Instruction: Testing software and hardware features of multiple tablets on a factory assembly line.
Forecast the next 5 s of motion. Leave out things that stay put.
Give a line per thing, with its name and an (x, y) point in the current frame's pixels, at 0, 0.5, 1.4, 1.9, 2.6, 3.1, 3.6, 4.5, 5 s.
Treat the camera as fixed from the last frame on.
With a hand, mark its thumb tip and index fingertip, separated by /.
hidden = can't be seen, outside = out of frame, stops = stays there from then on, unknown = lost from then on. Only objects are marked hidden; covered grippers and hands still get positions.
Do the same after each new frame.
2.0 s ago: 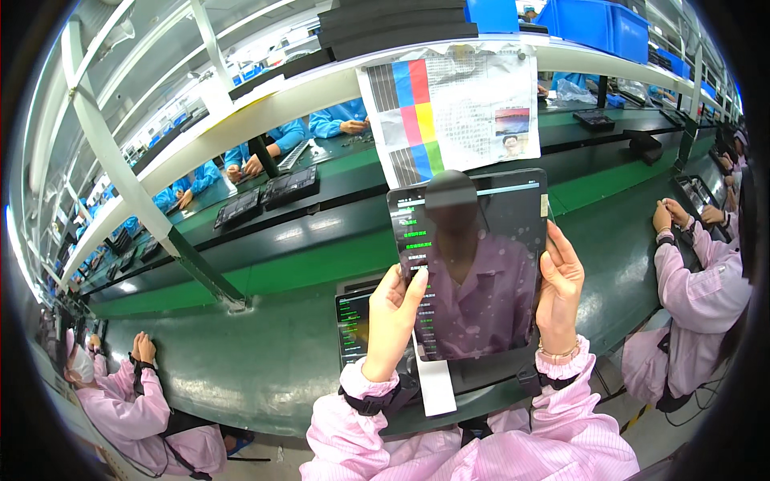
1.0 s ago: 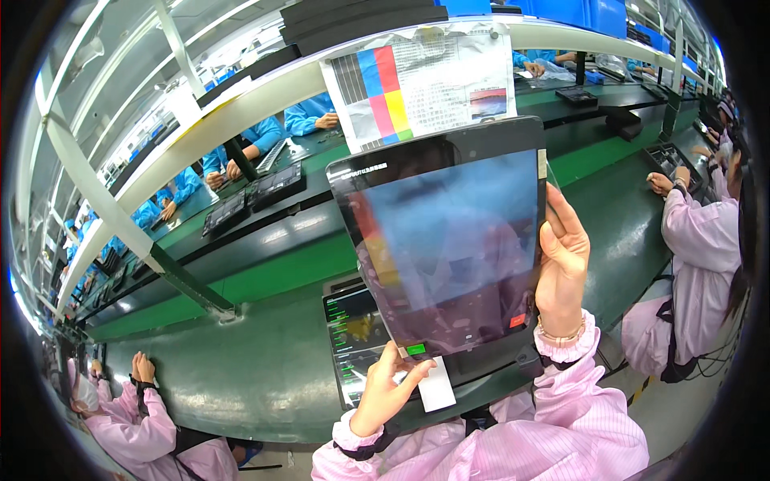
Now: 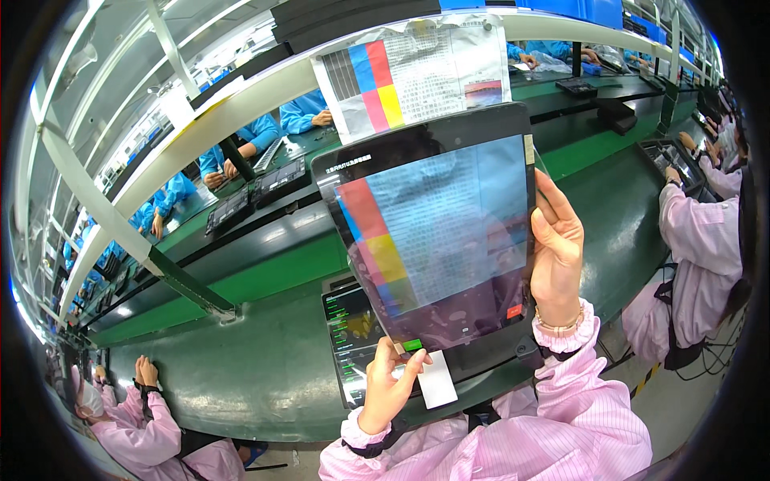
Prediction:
black tablet: (438, 231) (436, 229) (435, 258) (435, 271) (484, 353) (496, 370) (479, 341) (488, 300) (485, 299)
white foam strip: (434, 375) (434, 375) (434, 375) (434, 375) (434, 375) (434, 375) (434, 375) (434, 375) (496, 266)
left hand: (423, 357)/(414, 345) (420, 353)/(413, 345) (371, 352)/(400, 337) (367, 347)/(395, 329) (406, 389)/(430, 387) (413, 397)/(435, 401) (405, 381)/(430, 382) (470, 395)/(460, 364) (496, 403)/(492, 373)
right hand: (538, 218)/(534, 172) (537, 215)/(535, 171) (529, 231)/(526, 189) (539, 236)/(518, 215) (594, 165)/(550, 152) (546, 206)/(483, 212) (498, 367)/(493, 338) (531, 281)/(520, 277) (488, 352)/(487, 318)

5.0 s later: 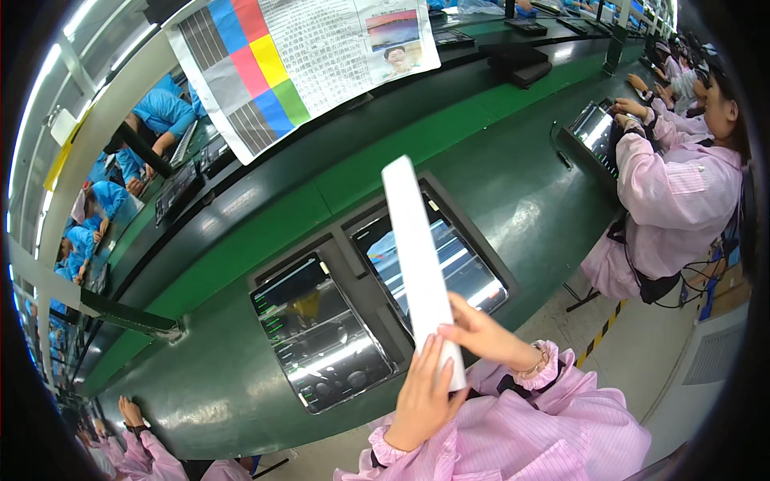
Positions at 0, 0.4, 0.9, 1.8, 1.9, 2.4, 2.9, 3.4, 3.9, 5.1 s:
black foam tray: (371, 301) (371, 301) (371, 301) (371, 301) (371, 301) (363, 301) (271, 237) (238, 205) (204, 232) (204, 232)
white foam strip: (423, 271) (473, 235) (469, 226) (467, 233) (470, 232) (503, 220) (426, 211) (383, 263) hidden (284, 338)
left hand: (461, 387)/(449, 361) (450, 383)/(438, 363) (438, 374)/(428, 358) (430, 363)/(411, 345) (434, 362)/(413, 343) (436, 360)/(418, 330) (314, 286)/(291, 263) (274, 237)/(247, 222) unknown
right hand: (441, 335)/(434, 294) (512, 281)/(509, 254) (514, 268)/(509, 246) (516, 273)/(510, 250) (517, 273)/(511, 250) (537, 262)/(524, 256) (481, 262)/(463, 260) (435, 299)/(425, 293) (342, 377)/(337, 355) (462, 319)/(460, 302)

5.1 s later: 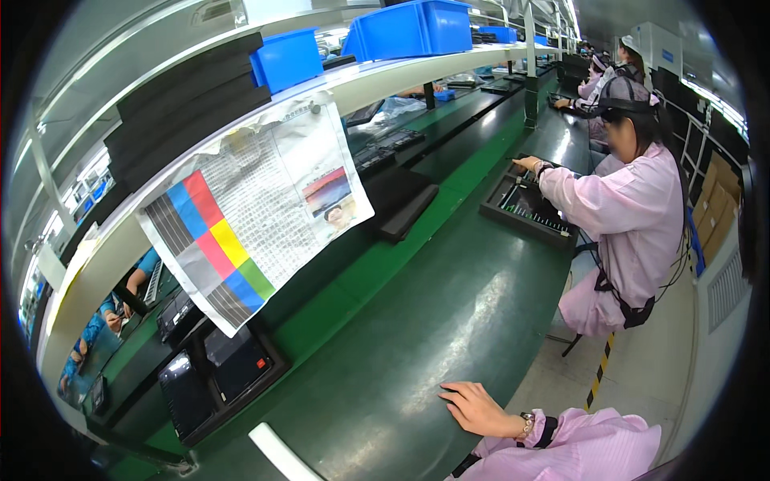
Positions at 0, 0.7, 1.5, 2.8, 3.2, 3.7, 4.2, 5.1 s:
white foam strip: (292, 465) outside (290, 426) stops
left hand: outside outside (278, 456)/(296, 456) (277, 454)/(295, 455) (277, 455)/(295, 455) (277, 455)/(293, 456) (275, 454)/(292, 454) (268, 455)/(284, 456)
right hand: (452, 412)/(445, 399) (445, 403)/(439, 391) (390, 333)/(381, 339) (393, 336)/(385, 344) (392, 336)/(384, 344) (392, 336)/(384, 344) (389, 335)/(381, 343) (383, 340)/(374, 349)

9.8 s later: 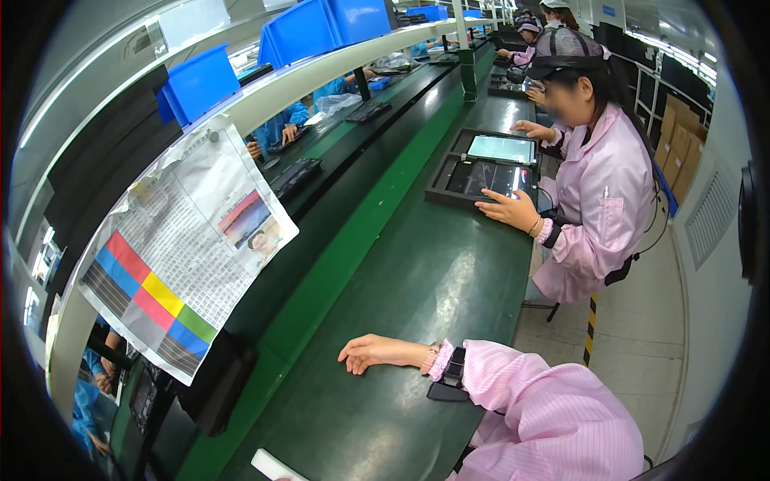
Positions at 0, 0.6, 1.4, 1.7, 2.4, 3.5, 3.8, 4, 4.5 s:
right hand: (348, 354)/(343, 365) (348, 354)/(343, 365) (349, 354)/(344, 365) (349, 354)/(344, 364) (352, 353)/(343, 356) (355, 348)/(347, 344) stops

